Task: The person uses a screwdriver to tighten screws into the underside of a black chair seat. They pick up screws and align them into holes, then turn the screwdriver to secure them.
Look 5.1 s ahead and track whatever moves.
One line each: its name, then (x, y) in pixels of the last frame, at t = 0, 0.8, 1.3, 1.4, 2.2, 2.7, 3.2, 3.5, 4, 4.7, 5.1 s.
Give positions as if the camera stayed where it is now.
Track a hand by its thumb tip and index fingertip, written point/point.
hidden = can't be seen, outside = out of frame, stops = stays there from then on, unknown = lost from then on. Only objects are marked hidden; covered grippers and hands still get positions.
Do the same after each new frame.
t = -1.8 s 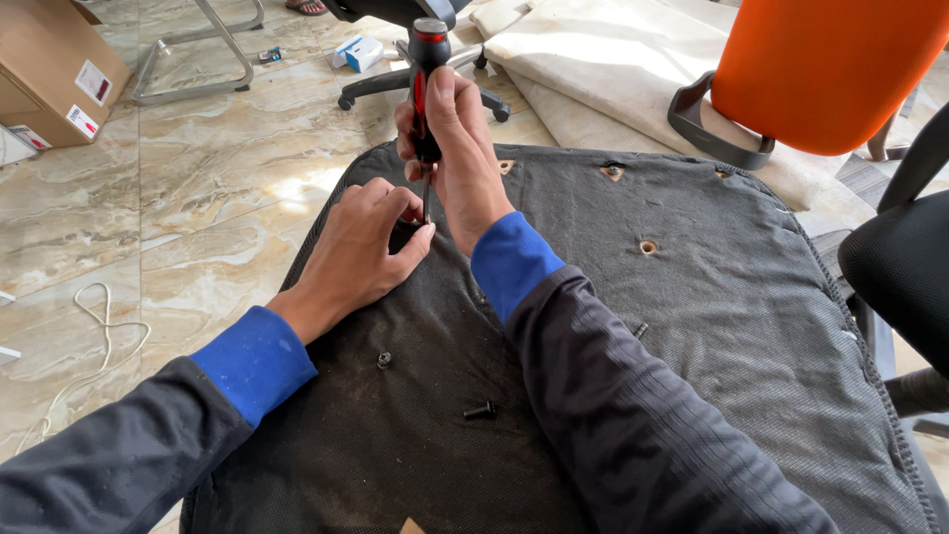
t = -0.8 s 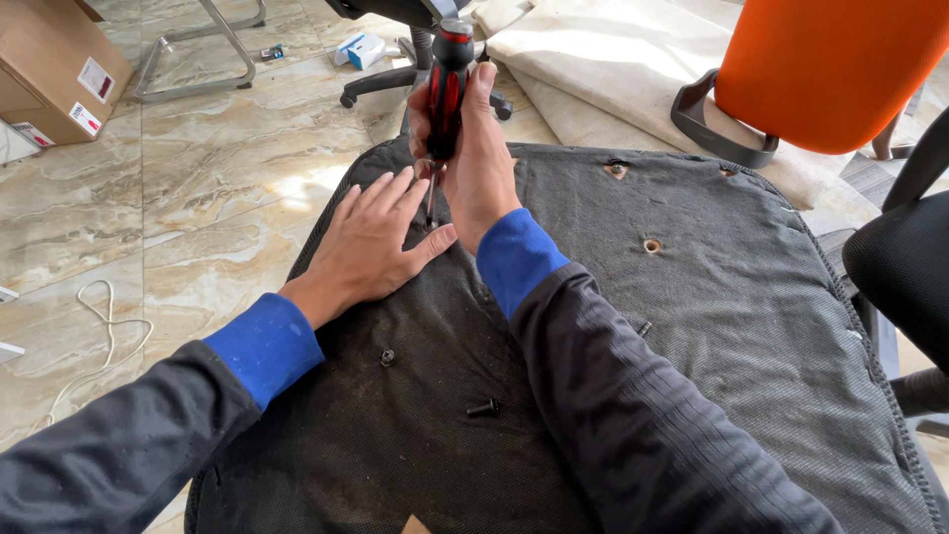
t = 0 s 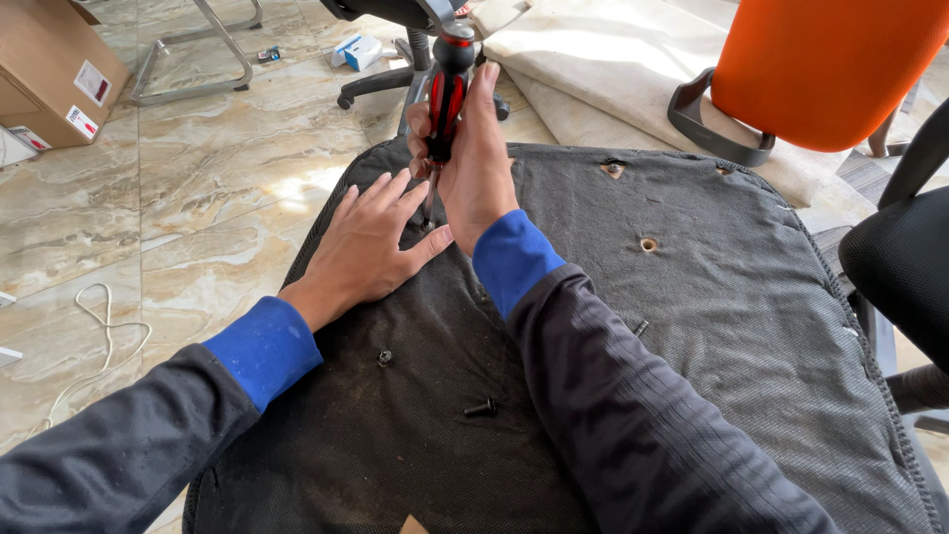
red and black screwdriver: (443, 122) (443, 122) (434, 120) (437, 124) (438, 121) (446, 122) (445, 122) (444, 122) (442, 121) (511, 128) (501, 156)
left hand: (452, 238)/(421, 182) (451, 236)/(421, 181) (451, 238)/(421, 183) (450, 238)/(421, 183) (450, 238)/(423, 181) (450, 237)/(422, 181) (450, 236)/(422, 182) (450, 237)/(423, 181) (450, 236)/(423, 181) (429, 226)/(407, 215) (430, 228)/(407, 223)
right hand: (494, 63)/(424, 107) (491, 68)/(424, 105) (470, 69)/(428, 104) (477, 65)/(413, 101) (477, 73)/(421, 98) (496, 65)/(425, 106) (488, 70)/(434, 108) (489, 74)/(427, 101) (481, 70)/(430, 97) (519, 72)/(503, 99) (472, 154)/(496, 184)

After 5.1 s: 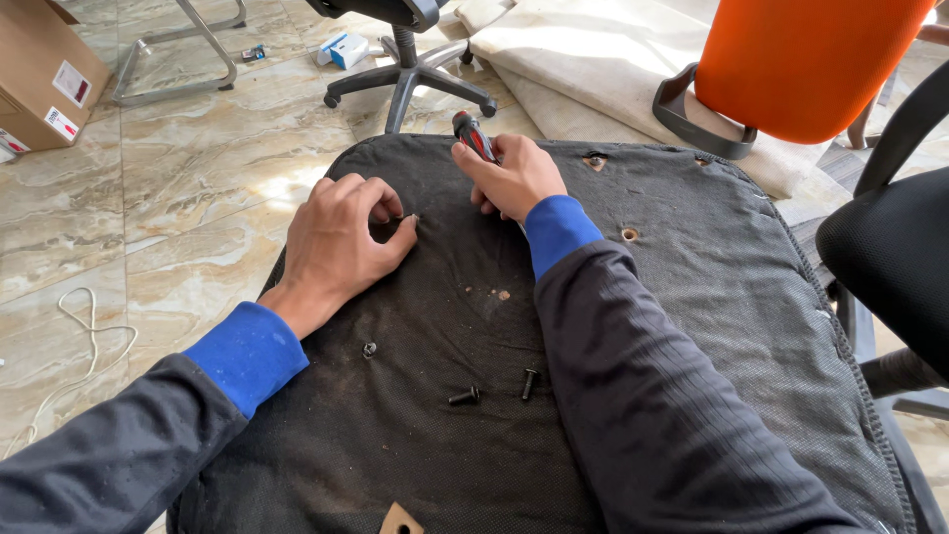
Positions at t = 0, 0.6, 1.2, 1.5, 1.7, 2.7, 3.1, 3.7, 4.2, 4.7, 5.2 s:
left hand: (412, 224)/(389, 219) (411, 224)/(404, 223) (412, 227)/(401, 221) (415, 230)/(395, 227) (414, 226)/(395, 222) (415, 224)/(402, 220) (415, 226)/(399, 222) (415, 230)/(395, 224) (409, 219)/(392, 206) (402, 212)/(395, 196) (416, 224)/(410, 209)

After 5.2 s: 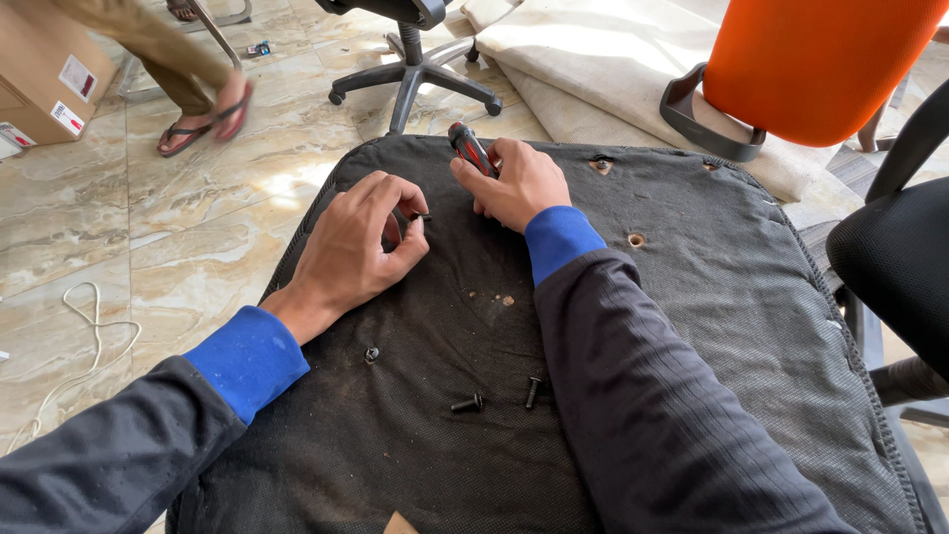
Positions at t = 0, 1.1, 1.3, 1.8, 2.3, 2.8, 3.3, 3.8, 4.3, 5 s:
red and black screwdriver: (479, 159) (477, 161) (478, 160) (478, 162) (480, 164) (479, 164) (479, 162) (483, 152) (459, 149) (289, 245)
black screw: (421, 217) hidden hidden hidden hidden hidden (431, 290) (437, 284) (404, 269) (404, 269)
black screw: (372, 353) (372, 353) (372, 353) (372, 353) (372, 353) (372, 353) (372, 353) (373, 347) (373, 341) (348, 361)
left hand: (421, 227)/(414, 212) (455, 296)/(455, 265) (451, 298)/(459, 260) (440, 298)/(445, 262) (444, 309)/(452, 269) (444, 296)/(441, 275) (438, 279)/(425, 276) (439, 288)/(432, 262) (395, 365)/(380, 343) (376, 369)/(352, 340)
right hand: (453, 164)/(483, 179) (452, 168)/(481, 179) (452, 167)/(482, 178) (452, 169)/(482, 180) (455, 171)/(485, 176) (455, 172)/(484, 178) (455, 171)/(484, 177) (458, 155)/(479, 170) (451, 81)/(422, 106) (289, 149)/(230, 211)

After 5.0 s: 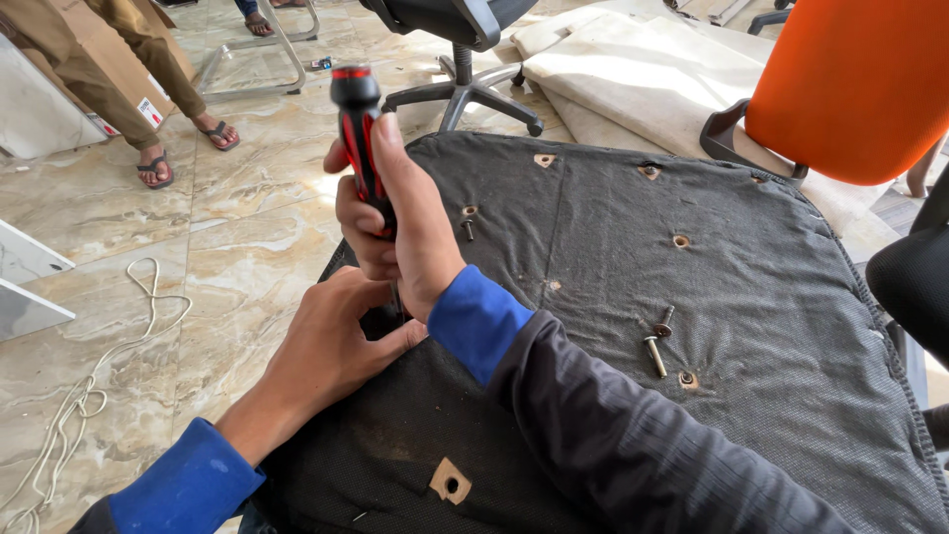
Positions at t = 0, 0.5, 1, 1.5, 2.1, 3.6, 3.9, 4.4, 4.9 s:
red and black screwdriver: (375, 200) (358, 222) (348, 227) (350, 222) (358, 214) (391, 203) (395, 213) (406, 211) (421, 209)
black screw: (402, 320) hidden hidden hidden (417, 324) (420, 323) (423, 323) stops
left hand: (424, 332)/(403, 306) (420, 332)/(405, 286) (419, 333)/(407, 279) (422, 334)/(410, 298) (423, 336)/(400, 313) (423, 336)/(404, 317) (426, 333)/(405, 315) (431, 335)/(411, 319) (432, 336)/(408, 324)
right hand: (392, 114)/(328, 168) (362, 143)/(352, 240) (346, 145)/(351, 252) (345, 168)/(337, 214) (373, 170)/(354, 209) (412, 187)/(379, 202) (426, 175)/(371, 213) (446, 175)/(390, 226) (450, 173)/(385, 218)

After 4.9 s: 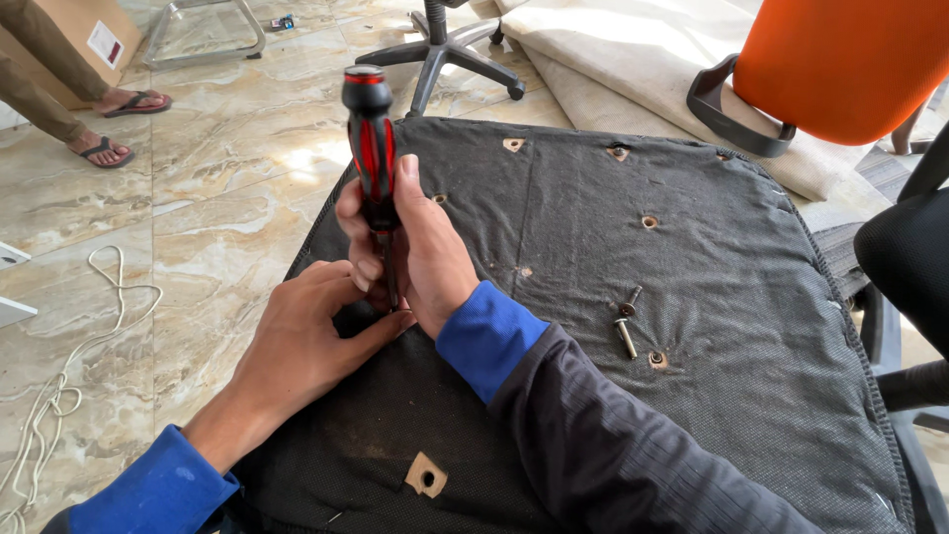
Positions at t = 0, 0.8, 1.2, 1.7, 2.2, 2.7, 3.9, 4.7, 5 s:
red and black screwdriver: (381, 193) (362, 198) (351, 205) (361, 198) (350, 197) (358, 195) (349, 200) (357, 194) (359, 192)
right hand: (408, 154)/(344, 204) (390, 164)/(328, 187) (379, 175)/(307, 194) (395, 168)/(319, 181) (382, 174)/(307, 185) (362, 182)/(337, 195) (382, 181)/(337, 202) (389, 173)/(341, 205) (388, 170)/(346, 203)

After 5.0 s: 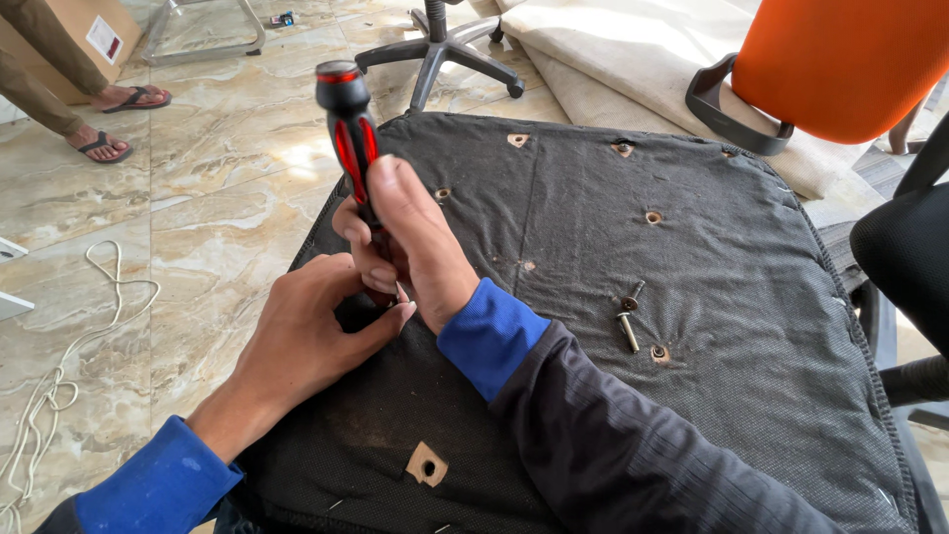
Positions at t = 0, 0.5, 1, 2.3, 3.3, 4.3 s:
red and black screwdriver: (366, 187) (373, 180) (372, 178) (389, 158) (379, 168) (372, 169)
black screw: (397, 303) (399, 302) (399, 299) (402, 276) (404, 286) (401, 275)
left hand: (403, 313)/(388, 293) (402, 312)/(383, 297) (403, 308)/(384, 291) (407, 285)/(393, 264) (403, 298)/(392, 268) (401, 290)/(374, 267)
right hand: (396, 165)/(353, 199) (396, 153)/(346, 187) (399, 148)/(333, 187) (424, 127)/(361, 158) (399, 149)/(371, 163) (399, 142)/(349, 167)

